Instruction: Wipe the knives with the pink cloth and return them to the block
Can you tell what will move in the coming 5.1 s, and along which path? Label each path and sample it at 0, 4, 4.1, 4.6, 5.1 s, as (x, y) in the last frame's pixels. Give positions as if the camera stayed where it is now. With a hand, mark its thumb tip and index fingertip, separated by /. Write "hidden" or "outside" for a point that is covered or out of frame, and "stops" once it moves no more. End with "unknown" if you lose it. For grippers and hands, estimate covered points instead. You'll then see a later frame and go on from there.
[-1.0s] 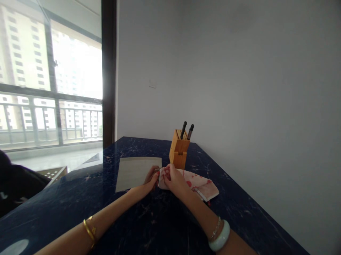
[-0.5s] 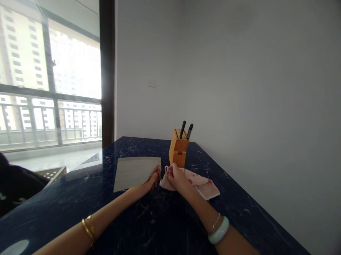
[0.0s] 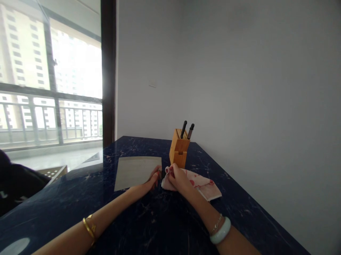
steel cleaver with black handle: (141, 173) (142, 172) (141, 167) stops
left hand: (159, 171)/(160, 181) (159, 172)/(157, 187) (157, 170)/(157, 184) stops
right hand: (170, 174)/(170, 171) (179, 169)/(179, 171) stops

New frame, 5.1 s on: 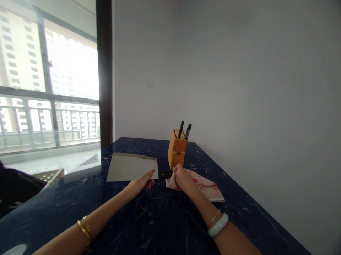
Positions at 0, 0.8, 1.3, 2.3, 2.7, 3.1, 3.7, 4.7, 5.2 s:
steel cleaver with black handle: (137, 167) (138, 176) (139, 171) (138, 167) (141, 154) (144, 149) (144, 152) (132, 152) (137, 154)
left hand: (153, 170)/(154, 185) (161, 173)/(161, 181) (157, 173)/(154, 187) (156, 168)/(160, 178) (159, 176)/(153, 187) (157, 175)/(155, 167) (149, 163)/(153, 161) (140, 159)/(141, 156) (146, 161)/(146, 160)
right hand: (176, 170)/(176, 171) (167, 172)/(166, 172) (174, 170)/(173, 171) (162, 171)/(163, 168) (163, 168)/(164, 164) (163, 167)/(163, 165) (162, 169)/(160, 171) (177, 173)/(174, 171) (177, 168)/(176, 167)

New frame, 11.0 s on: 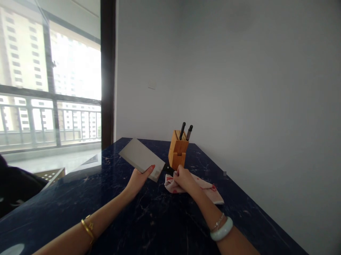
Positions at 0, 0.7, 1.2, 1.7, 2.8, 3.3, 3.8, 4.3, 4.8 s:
steel cleaver with black handle: (144, 159) (145, 159) (145, 158) (147, 158) (136, 156) (142, 159) (169, 125) (186, 114) (180, 119)
pink patterned cloth: (200, 186) (201, 186) (198, 186) (197, 185) (201, 185) (187, 180) stops
left hand: (153, 166)/(153, 164) (153, 166)/(153, 162) (157, 166)/(159, 161) (160, 167)/(165, 162) (144, 160)/(143, 158) (146, 162)/(146, 159) (151, 161)/(161, 164) (155, 169)/(163, 175) (156, 172)/(163, 180)
right hand: (176, 173)/(177, 173) (180, 172)/(180, 173) (173, 168)/(173, 169) (173, 166)/(173, 166) (179, 170)/(179, 169) (176, 155)/(174, 152) (188, 107)/(189, 107) (201, 84)/(201, 86) (184, 92)/(188, 94)

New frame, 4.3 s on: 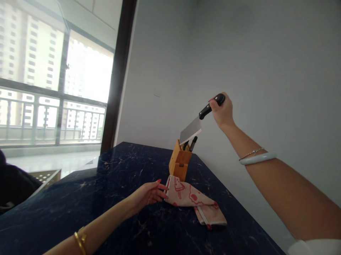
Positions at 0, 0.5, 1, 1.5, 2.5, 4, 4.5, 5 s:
steel cleaver with black handle: (194, 127) (187, 131) (180, 136) (183, 134) stops
pink patterned cloth: (193, 198) (193, 198) (193, 198) (193, 198) (193, 198) (204, 204) stops
small knife with black handle: (185, 146) (185, 146) (185, 146) (185, 143) (155, 170) (165, 180) (167, 188) (166, 190)
left hand: (159, 181)/(167, 189) (160, 184)/(167, 195) (158, 180)/(164, 189) (162, 184)/(166, 192) (166, 185)/(170, 178) (162, 186)/(160, 197) (165, 195)/(161, 203) (164, 198)/(160, 204)
right hand: (213, 100)/(211, 101) (193, 105)/(196, 107) (178, 127)/(183, 128) (183, 136)/(186, 137) (172, 171)/(173, 174) (174, 186)/(172, 183) (171, 188)/(170, 185) (170, 190)/(168, 189)

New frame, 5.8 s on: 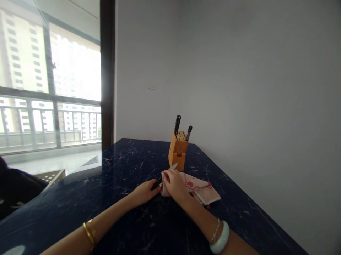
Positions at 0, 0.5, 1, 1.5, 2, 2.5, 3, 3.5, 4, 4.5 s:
right hand: (166, 179)/(163, 174) (168, 176)/(165, 174) (169, 178)/(168, 170) (170, 175)/(169, 170) (170, 174)/(170, 171) (166, 177)/(164, 177) (166, 177)/(165, 177) (167, 176)/(166, 177) (179, 166)/(179, 167) (182, 164)/(183, 165)

